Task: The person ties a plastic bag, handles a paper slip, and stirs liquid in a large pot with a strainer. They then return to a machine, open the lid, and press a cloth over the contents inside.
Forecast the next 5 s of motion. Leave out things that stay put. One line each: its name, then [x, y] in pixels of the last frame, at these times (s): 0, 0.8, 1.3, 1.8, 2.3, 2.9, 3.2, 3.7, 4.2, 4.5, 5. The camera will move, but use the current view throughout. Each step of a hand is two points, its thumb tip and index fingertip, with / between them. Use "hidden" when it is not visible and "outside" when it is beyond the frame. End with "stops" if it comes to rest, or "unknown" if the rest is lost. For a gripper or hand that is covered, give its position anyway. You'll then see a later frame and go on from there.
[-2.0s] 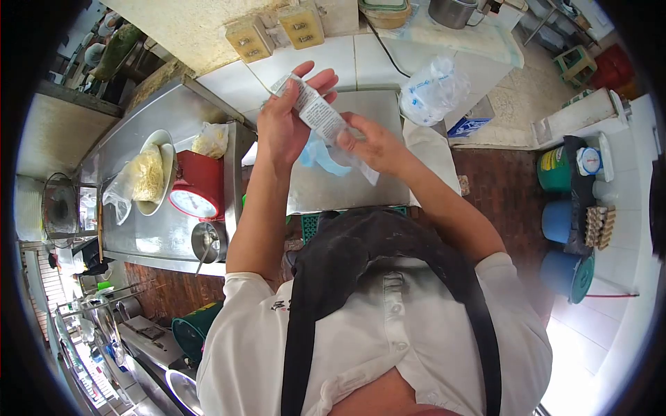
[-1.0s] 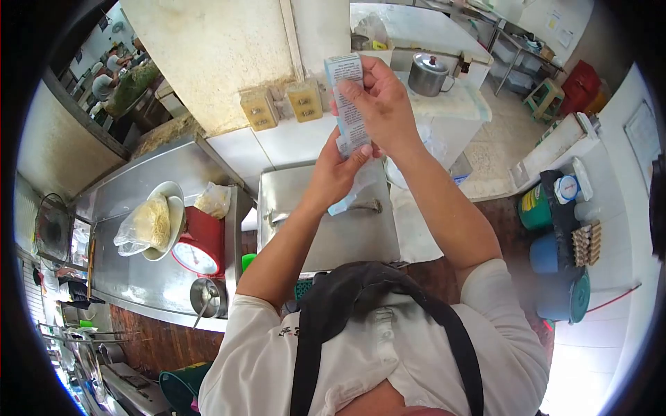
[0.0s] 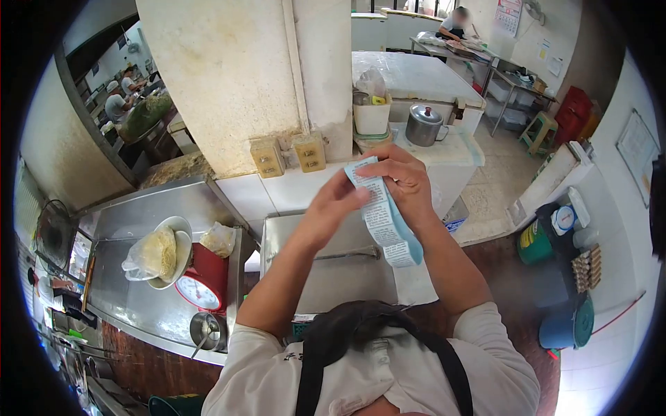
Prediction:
long white and blue printed paper slip: [381, 211] [345, 219] [338, 210] [322, 211] [326, 211] [333, 214] [331, 210] [352, 199] [412, 166] [411, 141] [389, 137]
white plastic tub with bags and utensils: [371, 114] [371, 114] [371, 114] [371, 114] [371, 114] [371, 114] [371, 114] [371, 114] [371, 114] [380, 112] [383, 96]
left hand: [365, 187]/[365, 163] [322, 184]/[332, 170] [342, 197]/[342, 180] [324, 196]/[321, 186] [328, 197]/[325, 190] [336, 200]/[335, 193] [327, 197]/[329, 189] [352, 189]/[353, 179] [400, 125]/[393, 115] [388, 113]/[386, 102] [393, 94]/[393, 83]
right hand: [370, 171]/[359, 171] [360, 201]/[348, 183] [366, 184]/[340, 160] unknown

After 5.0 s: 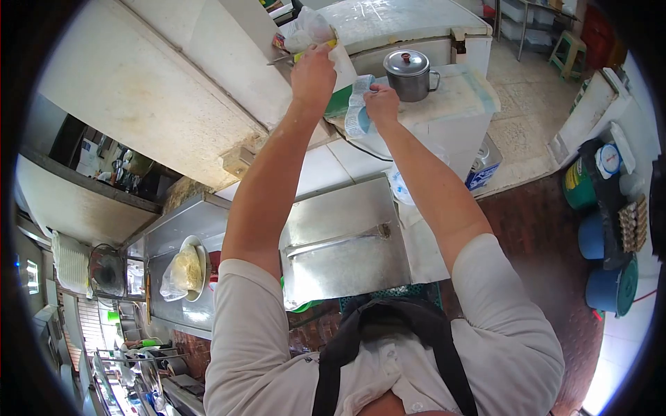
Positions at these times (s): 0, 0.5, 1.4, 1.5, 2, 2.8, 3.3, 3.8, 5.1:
long white and blue printed paper slip: [359, 106] [347, 121] [347, 121] [347, 121] [347, 121] hidden hidden hidden hidden
white plastic tub with bags and utensils: [331, 64] [336, 84] [335, 88] [335, 88] [335, 88] hidden hidden hidden hidden
left hand: [332, 62]/[328, 48] [337, 84]/[335, 68] [461, 251]/[465, 248] [459, 261]/[461, 254] [324, 331]/[326, 322] [258, 405]/[257, 401] [228, 407]/[229, 405] [204, 415]/[205, 413] [163, 374]/[164, 374]
right hand: [364, 88]/[370, 82] [382, 120]/[377, 116] [455, 270]/[448, 265] [446, 276]/[441, 271] [324, 337]/[319, 335] [252, 414]/[253, 413] [219, 412]/[221, 413] outside [159, 376]/[160, 379]

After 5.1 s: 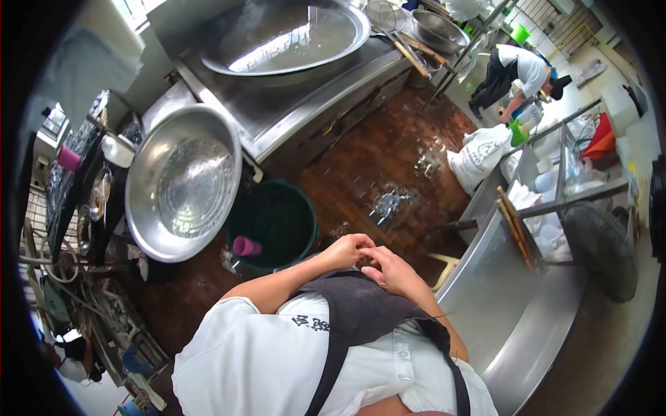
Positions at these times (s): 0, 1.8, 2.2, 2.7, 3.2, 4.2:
mesh strainer with wooden handle: [395, 34] [395, 34] [395, 34] [390, 27] [387, 29] [394, 18]
left hand: [371, 250]/[373, 248] [413, 127]/[410, 125] [380, 125]/[380, 124] [387, 88]/[385, 89] [390, 77]/[388, 79] [390, 75]/[387, 78]
right hand: [366, 269]/[362, 251] [538, 27]/[531, 25] [428, 98]/[419, 92] [414, 58]/[416, 54] [413, 56]/[415, 52] [403, 44]/[407, 43]

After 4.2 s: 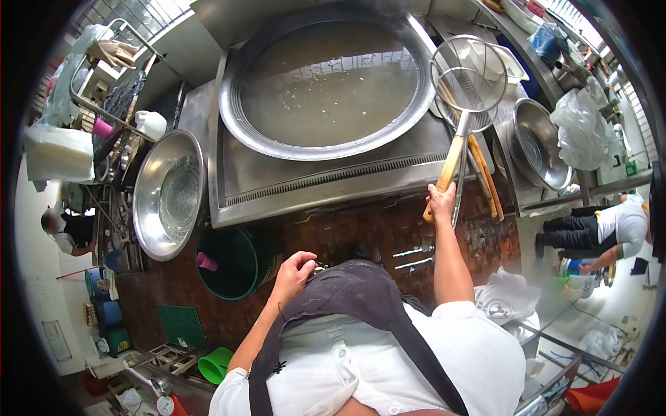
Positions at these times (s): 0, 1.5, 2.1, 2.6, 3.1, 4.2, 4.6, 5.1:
mesh strainer with wooden handle: [464, 114] [203, 188] [221, 126] [382, 31] [312, 48] [210, 183] [226, 192] [307, 84]
left hand: [313, 260]/[314, 256] [207, 260]/[211, 256] [232, 233]/[236, 230] [258, 206]/[261, 204] [266, 209]/[269, 207] [247, 284]/[251, 281] [249, 291]/[252, 287] [280, 267]/[283, 262]
right hand: [430, 180]/[440, 179] [289, 251]/[292, 234] [303, 199]/[301, 180] [399, 82]/[405, 84] [342, 79]/[343, 82] [284, 238]/[290, 226] [319, 249]/[319, 234] [371, 164]/[375, 147]

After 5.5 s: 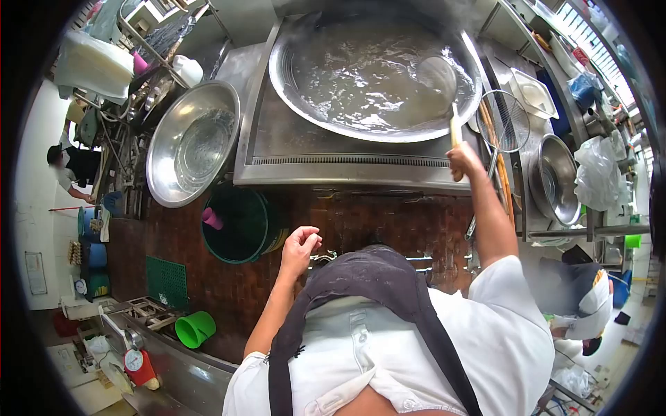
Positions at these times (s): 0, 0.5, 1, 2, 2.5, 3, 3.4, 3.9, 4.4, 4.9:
mesh strainer with wooden handle: [450, 100] [347, 119] [303, 145] [494, 133] [492, 131] [492, 133] [502, 112] [464, 48] [397, 32] [357, 64]
right hand: [444, 164]/[447, 163] [348, 171]/[352, 174] [359, 211]/[360, 196] [475, 189]/[486, 178] [477, 190]/[485, 177] [473, 181]/[474, 183] [482, 159]/[485, 160] [460, 109]/[466, 108] [419, 67]/[420, 63] [390, 101]/[394, 103]

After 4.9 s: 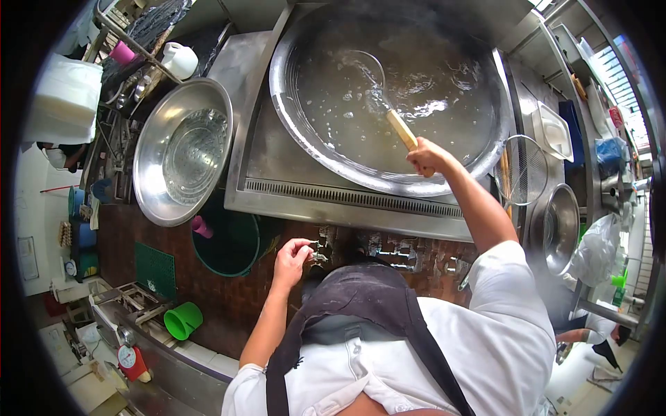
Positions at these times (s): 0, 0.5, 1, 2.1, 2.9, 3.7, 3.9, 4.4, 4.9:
mesh strainer with wooden handle: [379, 99] [366, 123] [494, 71] [368, 205] [352, 240] [294, 237] [290, 235] [282, 235] [284, 236]
wire skimmer with metal handle: [519, 189] [519, 189] [519, 189] [519, 189] [514, 203] [508, 203] stops
long-handled metal spatula: [496, 186] [496, 186] [496, 186] [496, 186] [496, 186] [498, 236] [516, 268] [509, 214] [392, 162]
left hand: [306, 244]/[309, 241] [325, 233]/[327, 230] [330, 230]/[332, 227] [312, 305]/[320, 302] [333, 312]/[329, 307] [311, 295]/[307, 297] [307, 293]/[303, 295] [303, 293]/[299, 293] [307, 294]/[304, 294]
right hand: [411, 155]/[415, 159] [408, 191]/[409, 188] [495, 123]/[498, 125] [374, 262]/[378, 264] [479, 275]/[483, 267] [502, 293]/[510, 289] [531, 316]/[539, 311] [561, 297]/[574, 282] [409, 190]/[411, 184]

